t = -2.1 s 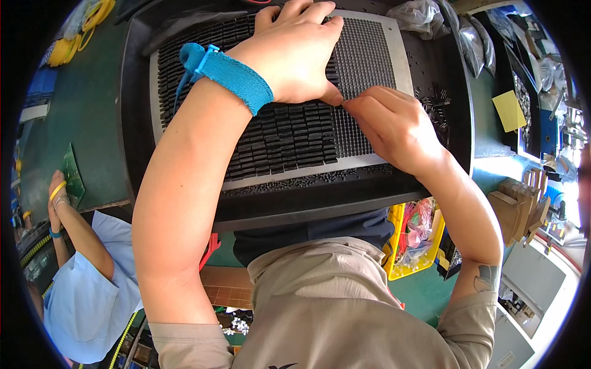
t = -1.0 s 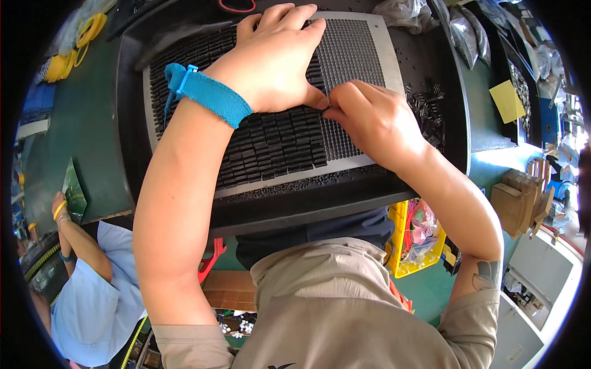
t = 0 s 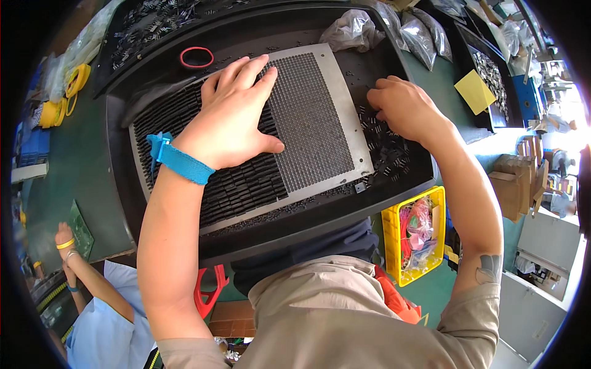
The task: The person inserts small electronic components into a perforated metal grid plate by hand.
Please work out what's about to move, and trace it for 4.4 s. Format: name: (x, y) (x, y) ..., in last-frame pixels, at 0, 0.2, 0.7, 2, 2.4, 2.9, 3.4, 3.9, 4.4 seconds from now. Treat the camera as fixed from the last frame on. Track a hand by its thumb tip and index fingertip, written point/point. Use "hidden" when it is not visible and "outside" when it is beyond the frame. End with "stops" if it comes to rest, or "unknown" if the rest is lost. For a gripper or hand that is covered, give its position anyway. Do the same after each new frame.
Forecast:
small black electronic component: hidden hidden (305, 155) (291, 147) (290, 148) (288, 149) (285, 149) (282, 150) hidden
left hand: (273, 143)/(269, 69) (267, 144)/(269, 69) (274, 140)/(266, 67) (281, 134)/(273, 67) (282, 134)/(273, 67) (285, 131)/(271, 67) (272, 134)/(269, 69) unknown
right hand: (383, 110)/(380, 105) (376, 101)/(381, 98) (320, 157)/(309, 150) (313, 163)/(296, 153) (312, 163)/(295, 153) (309, 159)/(292, 150) (303, 159)/(289, 151) (288, 154)/(293, 147) (356, 93)/(358, 85)

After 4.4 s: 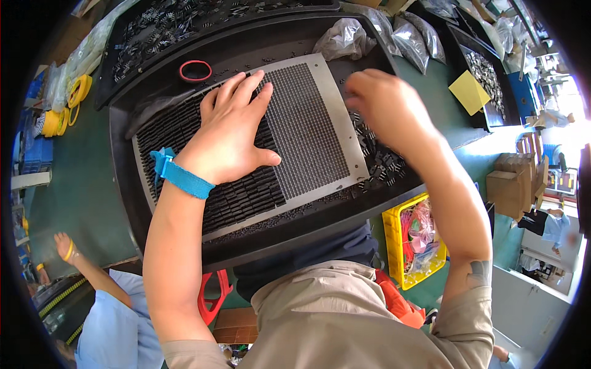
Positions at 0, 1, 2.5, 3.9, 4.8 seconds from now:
small black electronic component: hidden (326, 151) (289, 160) hidden hidden
right hand: (353, 100)/(354, 92) (332, 153)/(329, 144) (306, 165)/(293, 160) (301, 173)/(289, 163) (288, 171)/(288, 161)

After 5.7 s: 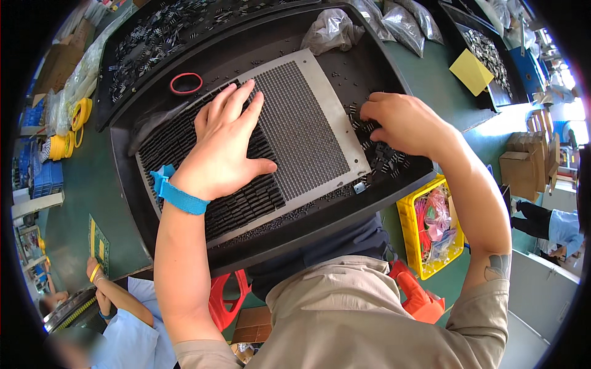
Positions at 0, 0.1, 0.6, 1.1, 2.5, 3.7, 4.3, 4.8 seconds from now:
small black electronic component: hidden hidden (338, 155) (286, 164) (284, 168) hidden hidden hidden
left hand: (263, 165)/(259, 94) (267, 165)/(259, 95) (270, 163)/(261, 91) (279, 158)/(260, 90) unknown
right hand: (373, 133)/(370, 119) (378, 135)/(376, 121) (335, 155)/(334, 155) (306, 169)/(293, 164) (303, 173)/(291, 170) (297, 181)/(290, 173) (292, 165)/(299, 151) (354, 107)/(349, 97)

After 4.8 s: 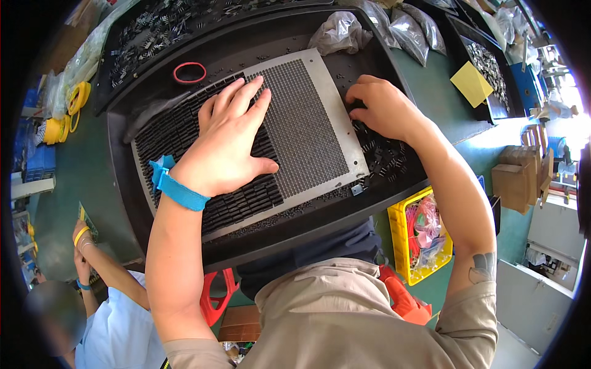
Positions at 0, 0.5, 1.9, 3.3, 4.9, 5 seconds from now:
small black electronic component: hidden (317, 160) (292, 168) (286, 169) hidden hidden
left hand: (263, 165)/(267, 92) (268, 162)/(265, 90) (277, 154)/(267, 87) (277, 161)/(269, 88) (275, 156)/(274, 90) (276, 156)/(273, 89)
right hand: (354, 111)/(350, 100) (329, 161)/(314, 152) (310, 174)/(298, 172) (294, 172)/(296, 166) (313, 177)/(315, 165) (314, 177)/(307, 167)

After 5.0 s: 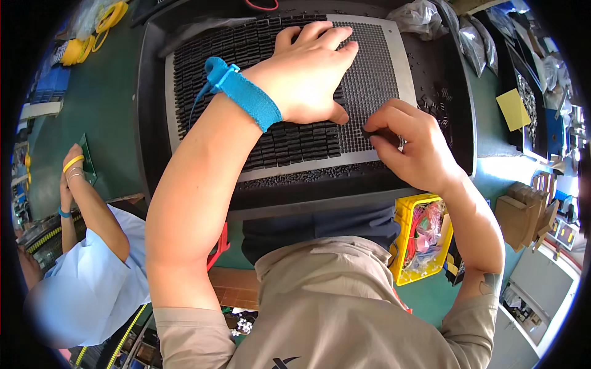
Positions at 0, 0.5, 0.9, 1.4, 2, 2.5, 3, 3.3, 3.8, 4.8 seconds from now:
small black electronic component: (368, 133) (354, 127) (352, 124) hidden hidden (344, 126) (344, 129) hidden hidden hidden
right hand: (374, 140)/(371, 127) (368, 132)/(361, 129) (368, 132)/(359, 129) (362, 140)/(357, 131) (364, 138)/(354, 132) (358, 144)/(357, 136) (349, 133)/(358, 129) (363, 121)/(376, 116) (434, 128)/(434, 118) (437, 127)/(435, 130)

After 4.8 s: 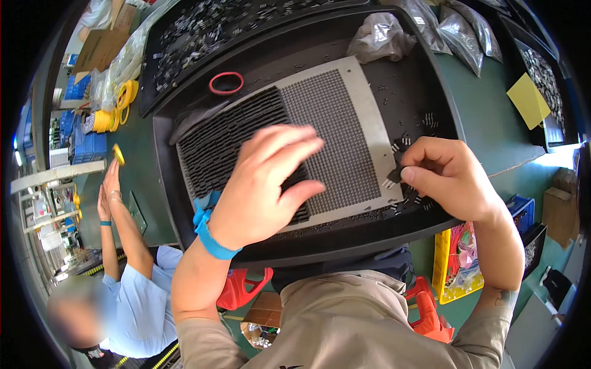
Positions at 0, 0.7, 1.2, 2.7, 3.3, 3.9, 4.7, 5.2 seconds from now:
small black electronic component: (395, 175) (332, 189) (326, 190) (317, 192) hidden hidden hidden hidden
left hand: (310, 195)/(317, 142) (305, 176)/(307, 133) (312, 174)/(314, 125) (308, 172)/(313, 123) (303, 163)/(305, 119) (308, 185)/(313, 134) (309, 179)/(321, 134) (314, 179)/(321, 133)
right hand: (403, 174)/(405, 176) (343, 195)/(336, 186) (341, 198)/(330, 193) (333, 204)/(322, 196) (331, 207)/(326, 201) (415, 146)/(410, 133) (349, 205)/(343, 194) (341, 197)/(332, 192)

